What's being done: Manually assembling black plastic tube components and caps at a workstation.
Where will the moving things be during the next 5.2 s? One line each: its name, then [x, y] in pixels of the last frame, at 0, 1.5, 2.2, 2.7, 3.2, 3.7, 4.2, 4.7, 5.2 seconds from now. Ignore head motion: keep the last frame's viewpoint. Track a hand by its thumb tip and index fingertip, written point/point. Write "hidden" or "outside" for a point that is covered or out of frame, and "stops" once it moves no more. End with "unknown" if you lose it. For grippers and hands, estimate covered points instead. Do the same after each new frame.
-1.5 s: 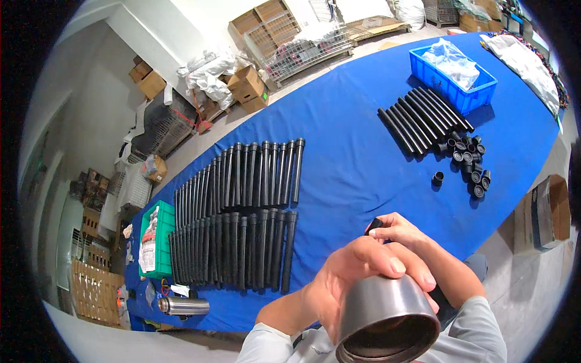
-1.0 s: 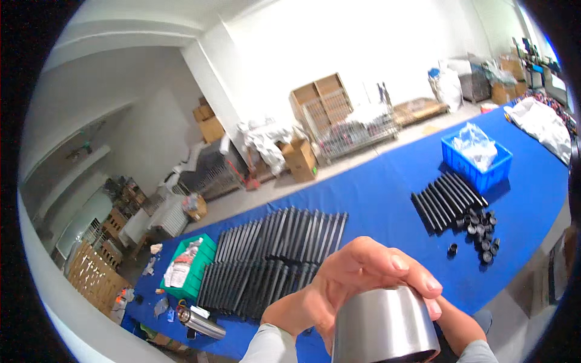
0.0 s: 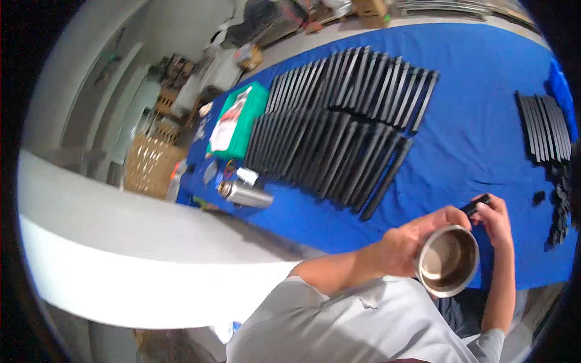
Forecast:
stainless steel thermos cup lid: [447, 260] [218, 191] [220, 192] [222, 191] [225, 196] stops
black plastic tube: [472, 207] [446, 224] [445, 224] [446, 224] [438, 222] [444, 218] [482, 203] [445, 216] [465, 204]
left hand: [417, 234]/[461, 222] [225, 187]/[212, 184] [222, 182]/[211, 176] [223, 178]/[214, 177] [222, 170]/[217, 168] [439, 207]/[445, 193] [454, 217]/[458, 195] [429, 236]/[437, 220] [420, 191]/[434, 183]
right hand: [477, 203]/[473, 201] [476, 205]/[472, 205] [476, 205]/[472, 205] [475, 205]/[472, 205] [468, 207]/[465, 204] [460, 205]/[456, 200] [485, 205]/[483, 200] [460, 229]/[455, 216] [479, 200]/[473, 188]

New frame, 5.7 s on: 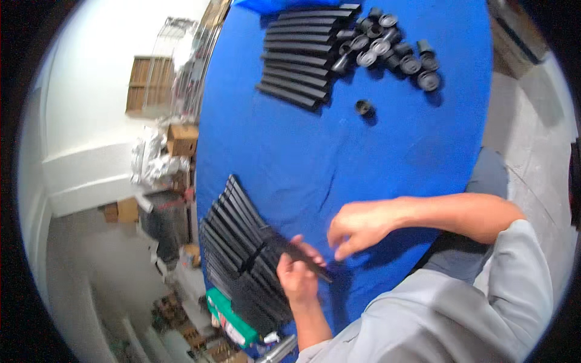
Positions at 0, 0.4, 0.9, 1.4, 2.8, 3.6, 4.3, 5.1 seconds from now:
black plastic tube: [298, 255] [340, 273] [343, 277] [290, 181] [292, 182] [297, 177] stops
black plastic end cap: [365, 109] [365, 109] [365, 109] [365, 109] [336, 160] stops
left hand: [303, 261]/[298, 238] [346, 290]/[344, 258] [326, 280]/[346, 265] [298, 183]/[296, 169] [307, 178]/[300, 167] [319, 164]/[311, 162] [320, 162]/[316, 161] [320, 162]/[316, 161]
right hand: [342, 257]/[328, 242] [350, 282]/[331, 277] [340, 266]/[331, 260] [327, 168]/[328, 144] [346, 171]/[334, 151] stops

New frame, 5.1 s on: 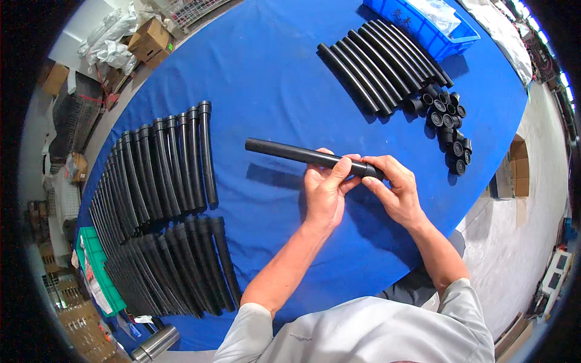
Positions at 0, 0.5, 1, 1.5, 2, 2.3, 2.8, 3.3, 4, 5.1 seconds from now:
black plastic tube: [309, 156] [309, 154] [315, 149] [320, 148] [315, 148] [312, 146] [318, 151] [311, 150] stops
black plastic end cap: [373, 172] [371, 170] [377, 161] [380, 161] [376, 161] [372, 158] [373, 165] [362, 161] stops
left hand: [344, 160]/[335, 155] [342, 156]/[333, 154] [327, 146]/[320, 139] [327, 146]/[324, 139] [328, 143]/[322, 138] [325, 142]/[320, 138] [325, 148]/[318, 141] [323, 148]/[317, 141] [328, 149]/[320, 142] [327, 145]/[321, 137]
right hand: [367, 180]/[367, 161] [366, 175]/[367, 157] [366, 171]/[365, 150] [366, 170]/[365, 151] [361, 170]/[367, 143] [369, 177]/[377, 128] [360, 169]/[356, 154] [358, 167]/[358, 152] [359, 171]/[360, 153] [356, 174]/[360, 152]

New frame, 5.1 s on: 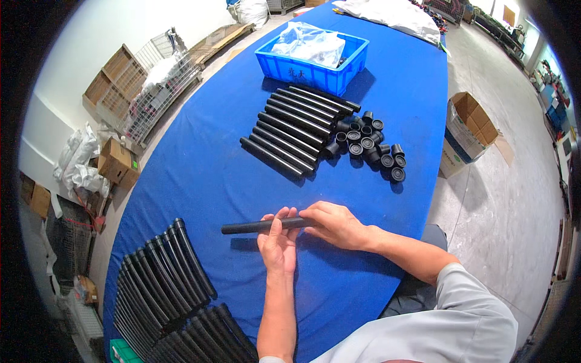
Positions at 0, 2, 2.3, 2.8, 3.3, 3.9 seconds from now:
black plastic end cap: [310, 221] [324, 204] [326, 207] [326, 216] [329, 212] [315, 220]
left hand: [277, 220]/[271, 215] [277, 224]/[282, 214] [278, 223]/[283, 214] [280, 216]/[278, 214] [283, 219]/[274, 212] [277, 221]/[272, 217]
right hand: [309, 231]/[302, 214] [319, 214]/[313, 201] [320, 218]/[314, 205] [319, 226]/[314, 209] [319, 225]/[316, 211] [314, 230]/[308, 214]

